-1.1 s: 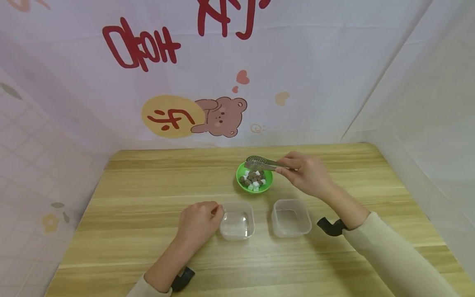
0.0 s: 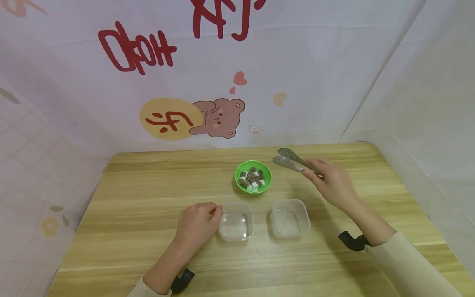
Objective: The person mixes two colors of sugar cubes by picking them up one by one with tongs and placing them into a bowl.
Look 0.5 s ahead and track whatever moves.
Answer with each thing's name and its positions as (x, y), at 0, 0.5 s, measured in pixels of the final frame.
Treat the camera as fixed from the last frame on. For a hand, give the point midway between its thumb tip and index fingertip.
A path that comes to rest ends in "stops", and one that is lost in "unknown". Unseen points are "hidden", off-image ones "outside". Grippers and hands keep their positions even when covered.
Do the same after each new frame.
metal tongs: (298, 164) (312, 178)
right hand: (306, 168) (320, 183)

